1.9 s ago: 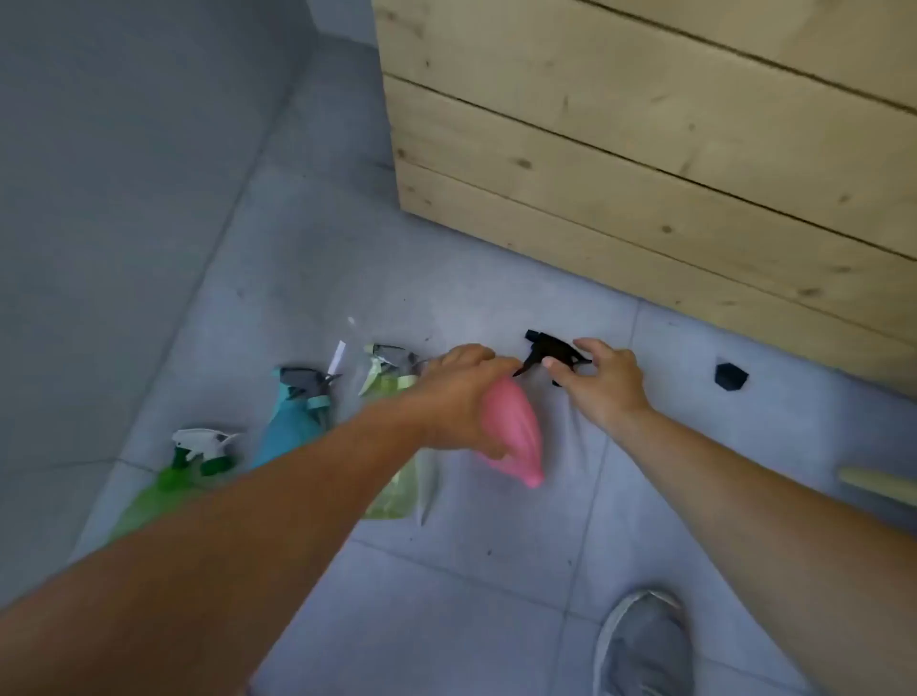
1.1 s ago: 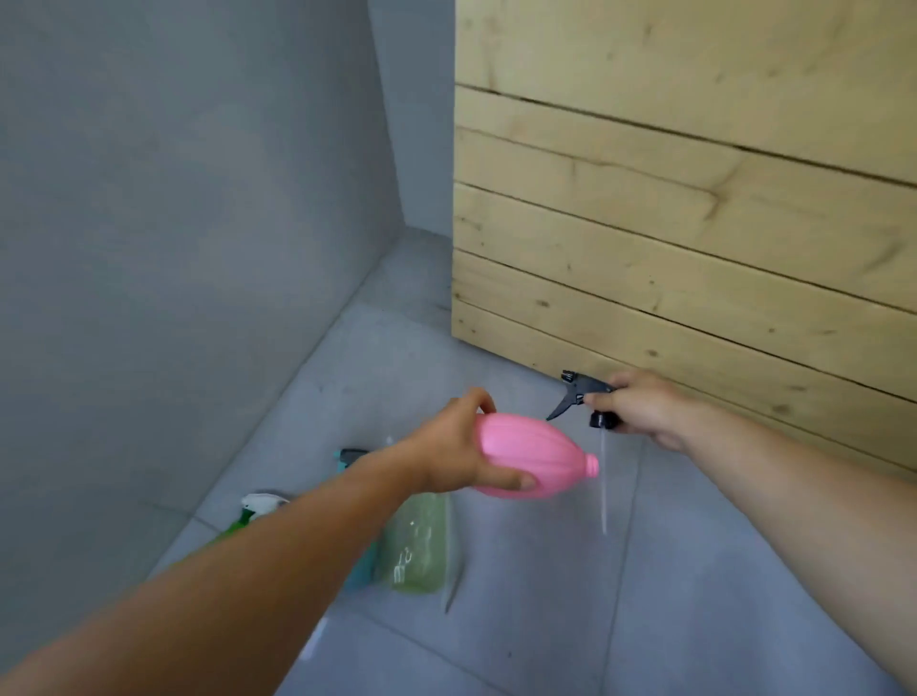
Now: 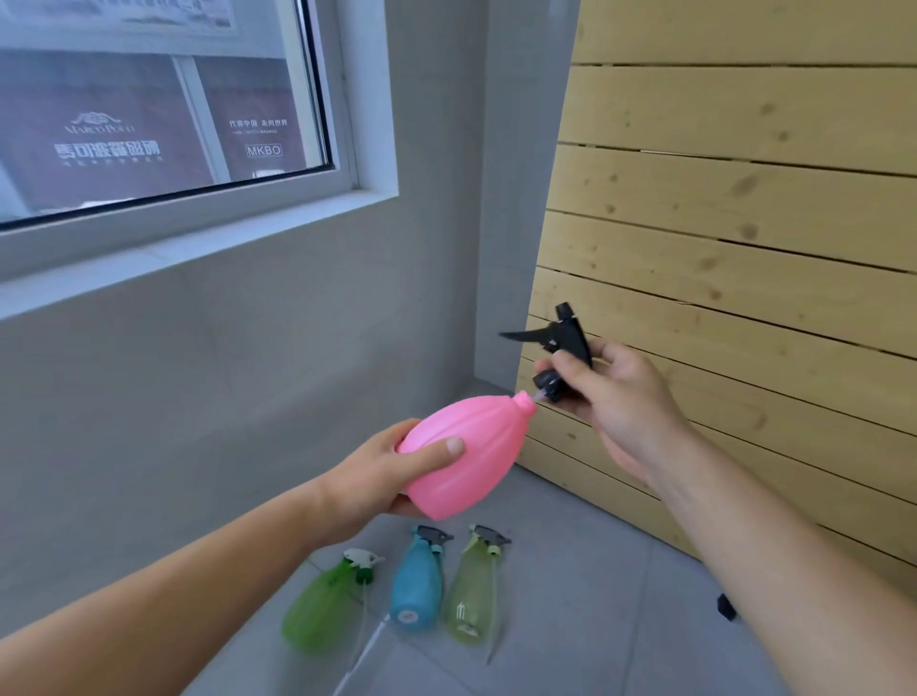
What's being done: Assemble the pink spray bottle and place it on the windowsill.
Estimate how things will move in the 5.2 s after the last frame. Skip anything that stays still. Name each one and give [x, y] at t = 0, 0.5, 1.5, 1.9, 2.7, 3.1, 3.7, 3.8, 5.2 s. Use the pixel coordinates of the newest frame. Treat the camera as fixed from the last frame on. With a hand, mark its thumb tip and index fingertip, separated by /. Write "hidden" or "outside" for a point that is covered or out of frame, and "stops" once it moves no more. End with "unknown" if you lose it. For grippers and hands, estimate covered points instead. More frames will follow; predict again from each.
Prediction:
pink bottle: [466, 453] [486, 464] [503, 424] [504, 420] [507, 417] [499, 446] [488, 418] [485, 417] [349, 164]
black spray head: [562, 344] [569, 362] [591, 354] [599, 358] [595, 364] [579, 361] [582, 347] [579, 347] [347, 61]
left hand: [463, 448]/[460, 437] [479, 435]/[491, 445] [518, 469]/[484, 407] [473, 395]/[482, 407] [496, 443]/[487, 412] [476, 403]/[504, 470] [479, 391]/[477, 404] [473, 402]/[469, 397] [338, 149]/[328, 143]
right hand: [558, 355]/[555, 350] [545, 403]/[543, 378] [566, 387]/[566, 369] [568, 382]/[569, 369] [568, 383]/[569, 376] [554, 390]/[558, 381] [554, 376]/[553, 372] [552, 375]/[548, 371] [358, 159]/[367, 126]

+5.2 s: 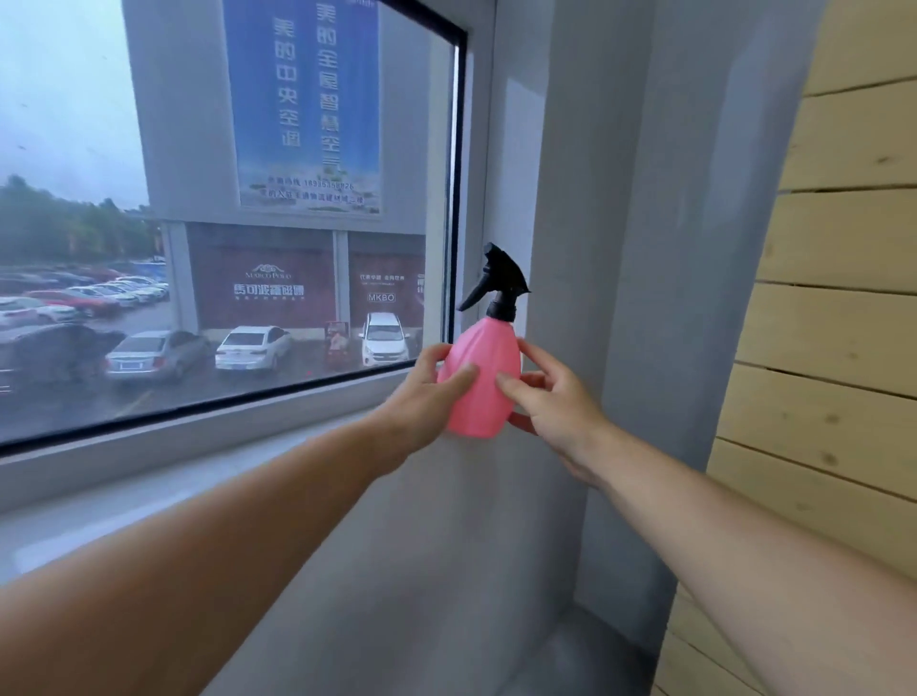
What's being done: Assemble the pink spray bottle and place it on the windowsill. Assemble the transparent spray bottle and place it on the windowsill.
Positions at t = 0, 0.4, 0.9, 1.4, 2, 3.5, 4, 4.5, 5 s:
pink bottle: [481, 379] [456, 364] [442, 364] stops
black spray head: [500, 280] [454, 283] [435, 284] stops
left hand: [472, 364]/[459, 350] [456, 354]/[444, 349] [432, 356]/[429, 351] [427, 360]/[401, 355] [552, 695]/[532, 687] outside outside outside outside
right hand: [494, 377]/[507, 338] [460, 362]/[477, 333] [446, 386]/[466, 343] [450, 386]/[485, 347] outside outside outside outside outside

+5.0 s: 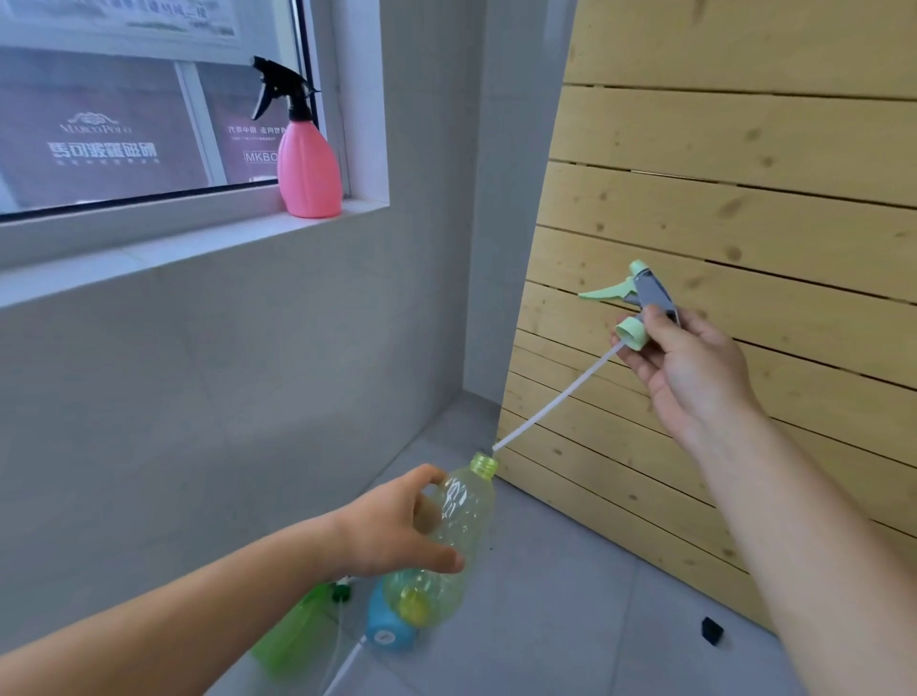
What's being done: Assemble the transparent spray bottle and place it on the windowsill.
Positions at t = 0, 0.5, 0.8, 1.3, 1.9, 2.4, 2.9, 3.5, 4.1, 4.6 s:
transparent yellowish bottle: [444, 542] [468, 521] [459, 530] [462, 536] [458, 534] [454, 529] [460, 530] [474, 503] [463, 494] [439, 460]
gray and light green spray head: [642, 294] [515, 385] [498, 389] [503, 399] [501, 397] [499, 393] [503, 394] [503, 360] [487, 353] [437, 326]
left hand: [464, 566]/[452, 483] [490, 545]/[479, 465] [476, 543]/[472, 475] [489, 544]/[485, 483] [488, 537]/[472, 462] [485, 530]/[472, 458] [495, 529]/[471, 447] [501, 493]/[492, 478] [499, 498]/[472, 467] [467, 432]/[461, 428]
right hand: [645, 312]/[637, 306] [520, 406]/[510, 398] [492, 428]/[487, 405] [501, 436]/[489, 409] [483, 419]/[486, 407] [488, 424]/[483, 404] [479, 417]/[485, 412] [505, 385]/[488, 387] [487, 391]/[475, 389] [483, 387]/[464, 393]

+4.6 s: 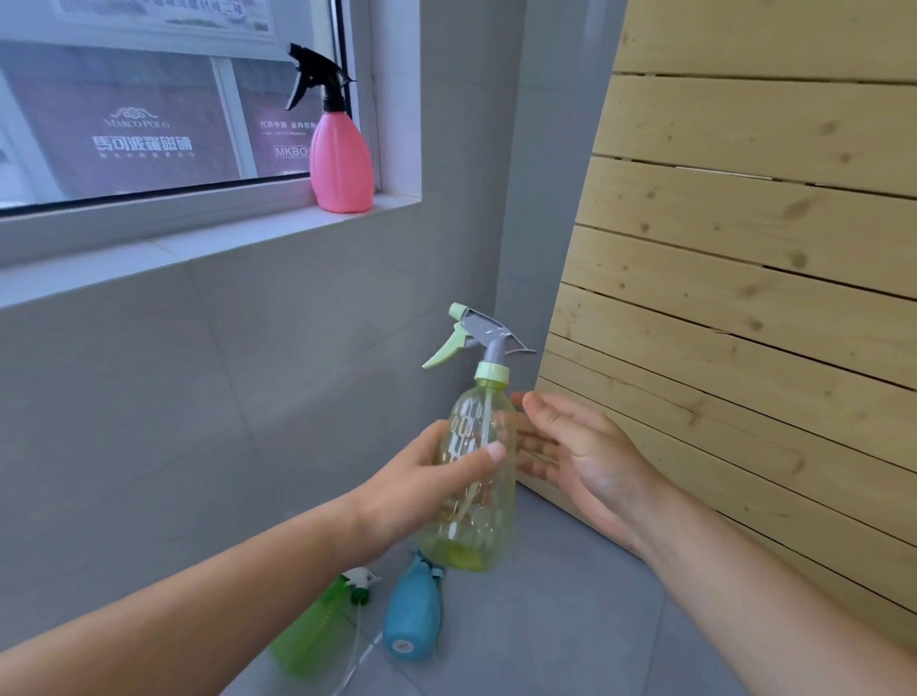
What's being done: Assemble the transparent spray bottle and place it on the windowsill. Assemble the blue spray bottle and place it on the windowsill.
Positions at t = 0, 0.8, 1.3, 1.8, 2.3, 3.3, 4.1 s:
transparent yellowish bottle: [473, 476] [284, 191] [251, 164] [258, 161] stops
gray and light green spray head: [480, 334] [259, 37] [207, 33] [218, 34] stops
left hand: [507, 450]/[497, 442] [273, 172]/[276, 161] [233, 139]/[234, 139] [251, 152]/[227, 135] [249, 159]/[197, 123] [428, 566]/[398, 559] [435, 595]/[411, 601]
right hand: [524, 400]/[501, 405] [281, 209]/[299, 135] [248, 173]/[257, 125] [259, 188]/[274, 129] [274, 191]/[312, 146] [450, 551]/[460, 551] [428, 558]/[437, 565]

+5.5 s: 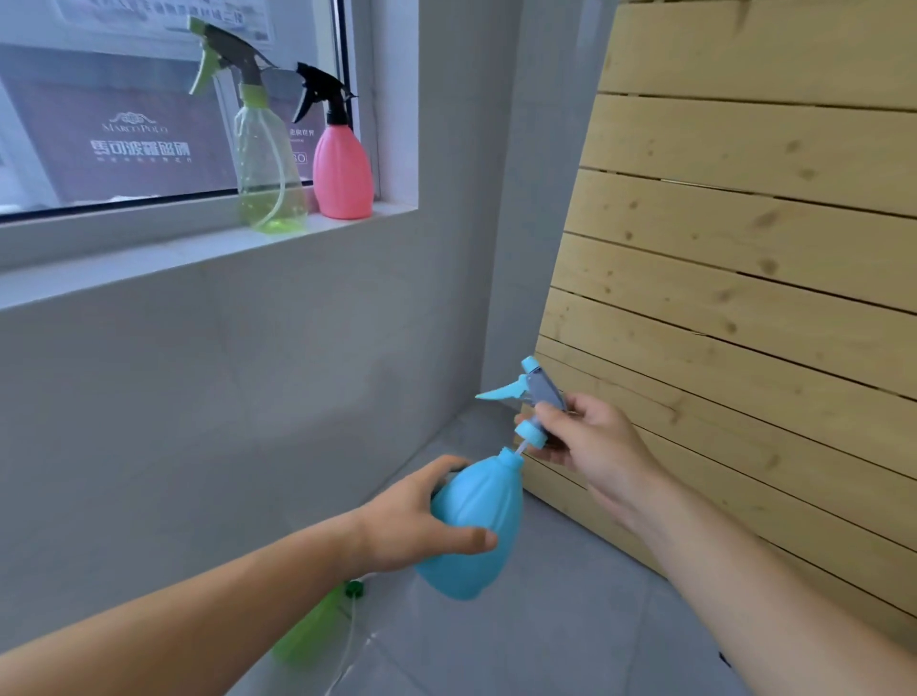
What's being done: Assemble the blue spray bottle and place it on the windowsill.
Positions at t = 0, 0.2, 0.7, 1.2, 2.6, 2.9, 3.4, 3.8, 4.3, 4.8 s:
blue bottle: [476, 524] [477, 523] [464, 523] [476, 513] [488, 510] [472, 514] [466, 501] [469, 501] [467, 498] [409, 410]
gray and blue spray head: [536, 390] [514, 404] [507, 411] [506, 402] [494, 394] [483, 387] [494, 378] [493, 373] [489, 368] [404, 287]
left hand: [494, 542]/[484, 478] [495, 534]/[485, 474] [489, 532]/[480, 478] [469, 507]/[484, 502] [510, 495]/[496, 485] [499, 490]/[496, 486] [486, 472]/[496, 472] [489, 460]/[488, 467] [490, 456]/[486, 464] [422, 366]/[419, 381]
right hand: [540, 405]/[530, 406] [513, 423]/[507, 418] [490, 441]/[494, 426] [495, 425]/[493, 428] [496, 408]/[489, 426] [488, 410]/[476, 420] [497, 401]/[482, 407] [500, 398]/[483, 400] [499, 396]/[481, 398] [431, 405]/[433, 360]

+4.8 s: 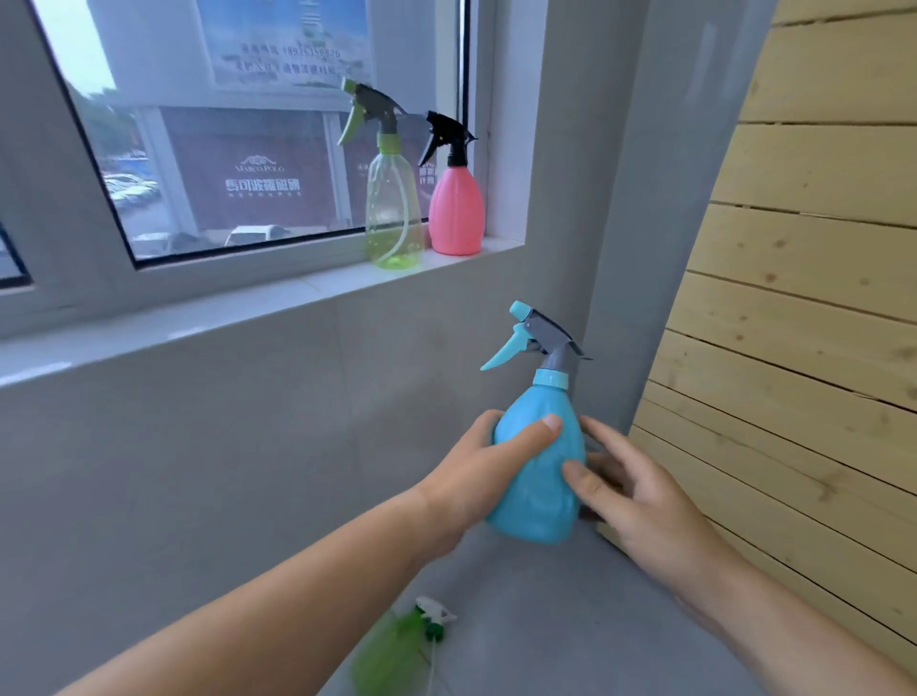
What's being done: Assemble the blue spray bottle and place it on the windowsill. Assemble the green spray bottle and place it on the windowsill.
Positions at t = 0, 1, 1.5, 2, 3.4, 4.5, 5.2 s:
blue bottle: [536, 465] [320, 236] stops
gray and blue spray head: [540, 336] [293, 127] stops
green ribbed bottle: [388, 657] [388, 657] [388, 657] [388, 657] [388, 657] [432, 586] [523, 540]
white and green spray head: [434, 614] [434, 614] [434, 614] [434, 614] [434, 614] [495, 550] [742, 362]
left hand: [554, 420]/[540, 431] [317, 224]/[312, 216] [318, 219]/[305, 219] [313, 220]/[278, 219] [413, 643]/[390, 607] [449, 574]/[431, 563] [547, 556]/[533, 505]
right hand: [562, 464]/[561, 412] [304, 261]/[324, 193] [304, 260]/[337, 190] [319, 267]/[363, 191] [440, 604]/[457, 599] [489, 546]/[494, 551] [750, 381]/[732, 378]

